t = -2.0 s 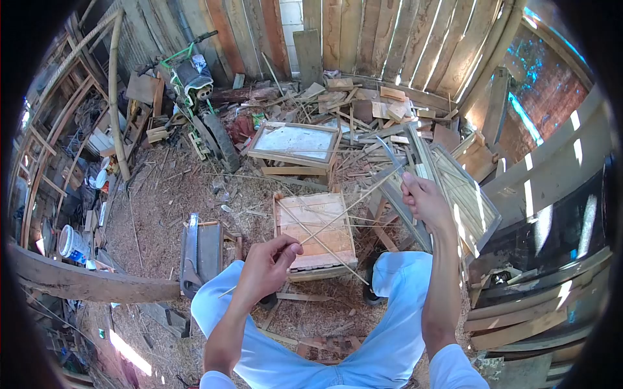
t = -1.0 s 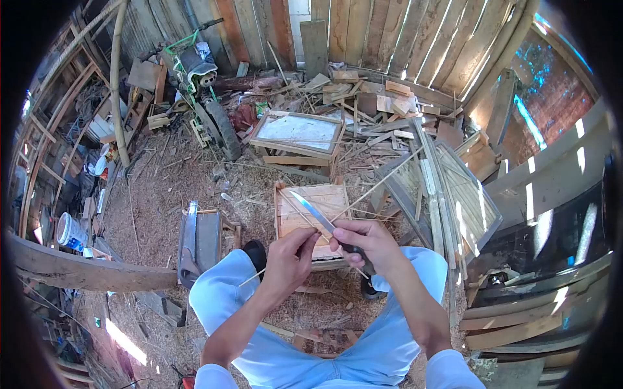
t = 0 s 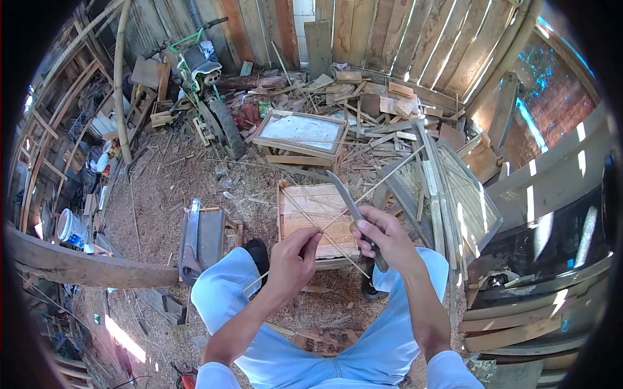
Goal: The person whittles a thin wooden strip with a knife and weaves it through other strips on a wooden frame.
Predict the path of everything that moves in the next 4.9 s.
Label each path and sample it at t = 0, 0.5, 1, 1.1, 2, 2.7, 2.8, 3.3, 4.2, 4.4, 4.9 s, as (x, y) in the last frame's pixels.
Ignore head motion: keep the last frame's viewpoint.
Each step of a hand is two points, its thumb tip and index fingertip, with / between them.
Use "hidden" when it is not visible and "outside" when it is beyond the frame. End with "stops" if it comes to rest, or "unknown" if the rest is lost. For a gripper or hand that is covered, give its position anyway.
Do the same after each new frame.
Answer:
knife with dark handle: (358, 219) (340, 244) (352, 235) (372, 212) (387, 210) (416, 202) (379, 209) (354, 226) (390, 207) (402, 204) (343, 228)
thin wooden strip: (336, 220) (337, 224) (340, 226) (329, 232) (327, 226) (311, 213) (320, 212) (331, 224) (324, 227) (318, 228) (326, 218)
left hand: (319, 236)/(318, 230) (321, 239)/(322, 236) (327, 239)/(327, 235) (320, 243)/(320, 238) (308, 237)/(308, 237) (292, 225)/(294, 224) (309, 219)/(310, 216) (324, 229)/(324, 226) (312, 237)/(311, 233) (303, 236)/(303, 234) (314, 227)/(314, 229)
right hand: (360, 217)/(347, 207) (340, 239)/(325, 235) (353, 232)/(340, 221) (369, 218)/(357, 214) (384, 207)/(373, 205) (418, 188)/(406, 178) (380, 206)/(368, 199) (356, 218)/(348, 228) (391, 200)/(380, 200) (400, 198)/(389, 198) (343, 219)/(331, 222)

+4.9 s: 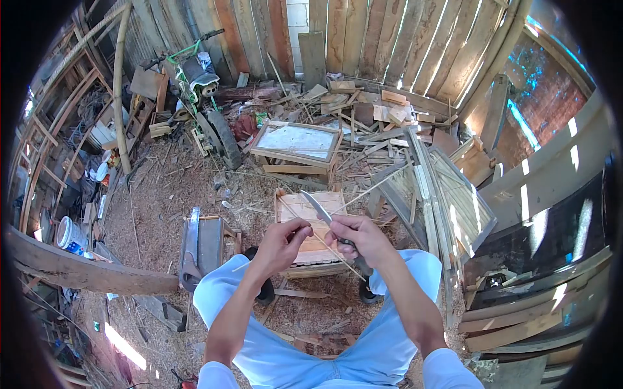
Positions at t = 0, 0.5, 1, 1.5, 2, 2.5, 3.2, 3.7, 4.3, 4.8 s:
knife with dark handle: (336, 230) (351, 219) (388, 200) (401, 201) (344, 223) (381, 206) (418, 191) (382, 204) (364, 211) (403, 196)
thin wooden strip: (320, 222) (314, 230) (307, 229) (301, 208) (318, 223) (306, 226) (296, 228) (304, 223) (317, 221) (286, 234)
left hand: (309, 230)/(309, 232) (307, 235)/(309, 237) (297, 236)/(299, 237) (281, 220)/(282, 222) (306, 230)/(305, 228) (291, 234)/(291, 232) (282, 239)/(282, 240) (284, 230)/(285, 227) (310, 227)/(312, 224) (296, 232)/(297, 230)
right hand: (335, 221)/(325, 224) (348, 216)/(339, 217) (386, 191)/(377, 192) (401, 191)/(392, 180) (343, 216)/(333, 214) (381, 196)/(371, 194) (416, 181)/(406, 178) (382, 194)/(368, 189) (362, 202)/(351, 196) (401, 180)/(394, 177)

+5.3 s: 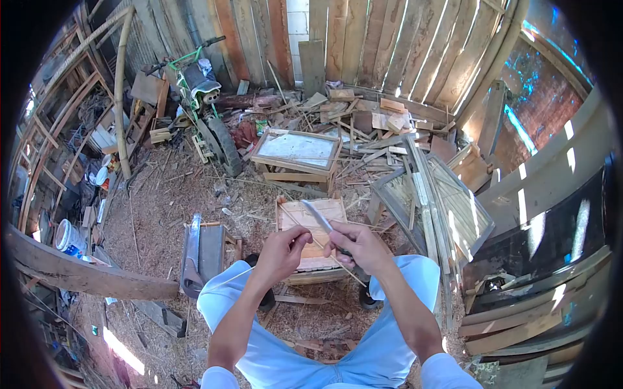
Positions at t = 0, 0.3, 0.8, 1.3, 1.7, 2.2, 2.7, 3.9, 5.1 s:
knife with dark handle: (334, 237) (338, 237) (388, 211) (360, 226) (375, 220) (345, 255) (350, 244) (397, 216) (373, 232)
thin wooden strip: (310, 236) (312, 238) (307, 239) (309, 241) (313, 235) (329, 249) (334, 244) (339, 254) (338, 251)
left hand: (308, 234)/(308, 236) (310, 239)/(310, 242) (297, 245)/(297, 248) (306, 243)/(305, 246) (303, 241)/(304, 245) (327, 248)/(330, 258) (329, 248)/(334, 256) (330, 260)/(334, 271) (332, 258)/(334, 255)
right hand: (335, 231)/(322, 226) (337, 230)/(325, 230) (386, 202)/(377, 195) (359, 219)/(348, 213) (379, 212)/(368, 199) (344, 252)/(331, 240) (350, 239)/(337, 235) (393, 211)/(380, 203) (368, 235)/(356, 227)

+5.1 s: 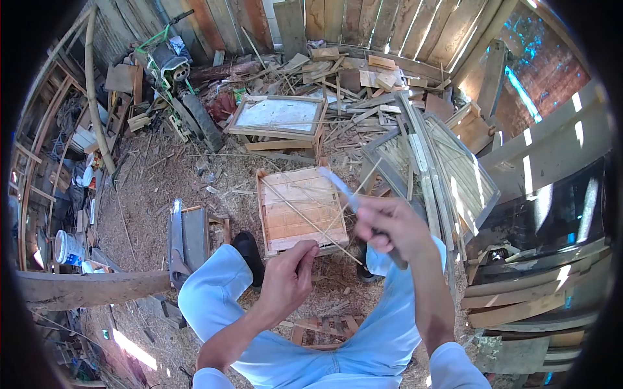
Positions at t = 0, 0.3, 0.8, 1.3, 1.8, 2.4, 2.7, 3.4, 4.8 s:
knife with dark handle: (363, 214) (338, 243) (381, 200) (388, 199) (382, 210) (374, 210) (363, 217) (384, 208) (356, 230)
left hand: (314, 249)/(316, 245) (314, 246)/(315, 246) (316, 253)/(317, 252) (316, 255)/(318, 252) (316, 255)/(318, 255) (313, 253)/(318, 261) (312, 254)/(314, 254) (318, 256)/(321, 261) (314, 251)/(319, 264)
right hand: (357, 219)/(342, 208) (339, 240)/(321, 233) (374, 200)/(359, 194) (387, 191)/(368, 181) (385, 200)/(365, 190) (377, 203)/(356, 197) (360, 215)/(343, 209) (378, 205)/(362, 204) (355, 230)/(339, 209)

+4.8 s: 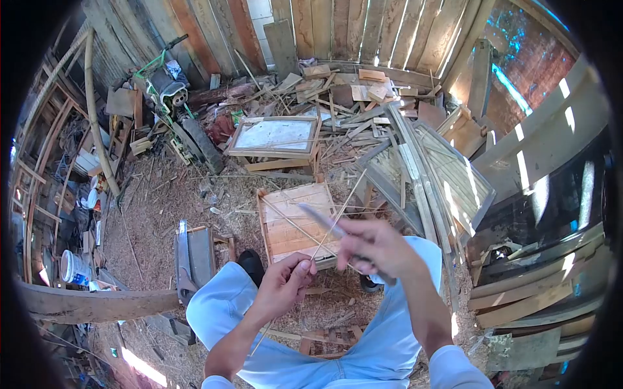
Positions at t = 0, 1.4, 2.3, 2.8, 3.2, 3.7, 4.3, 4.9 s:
knife with dark handle: (346, 238) (404, 205) (342, 259) (356, 241) (344, 251) (355, 237) (338, 266) (342, 259)
thin wooden strip: (313, 258) (316, 265) (317, 272) (318, 273) (314, 267) (313, 271) (304, 266) (313, 277)
left hand: (309, 260)/(315, 272) (312, 269)/(317, 275) (313, 273)/(324, 285) (316, 275)/(322, 284) (311, 270)/(318, 277) (311, 273)/(318, 279) (296, 266)/(308, 275) (308, 275)/(316, 287)
right hand: (344, 238)/(329, 220) (399, 185)/(382, 177) (344, 261)/(324, 257) (362, 235)/(343, 231) (346, 251)/(328, 247) (357, 238)/(338, 222) (342, 270)/(321, 250) (346, 261)/(324, 250)

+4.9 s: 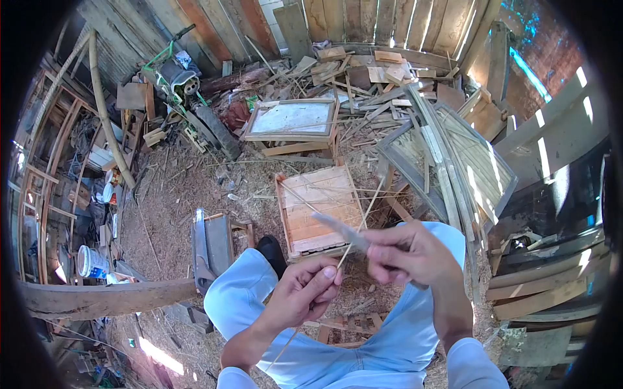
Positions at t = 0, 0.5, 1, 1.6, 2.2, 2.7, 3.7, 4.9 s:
knife with dark handle: (369, 248) (377, 235) (399, 215) (390, 227) (398, 223) (362, 255) (370, 252) (385, 238)
thin wooden strip: (338, 268) (338, 267) (339, 265) (338, 272) (323, 258) (335, 269) (335, 268) (335, 274)
right hand: (373, 251)/(349, 239) (380, 246)/(359, 244) (400, 210)/(378, 205) (394, 218)/(374, 211) (400, 223)/(380, 204) (366, 257)/(344, 245) (377, 253)/(351, 244) (387, 239)/(364, 228)

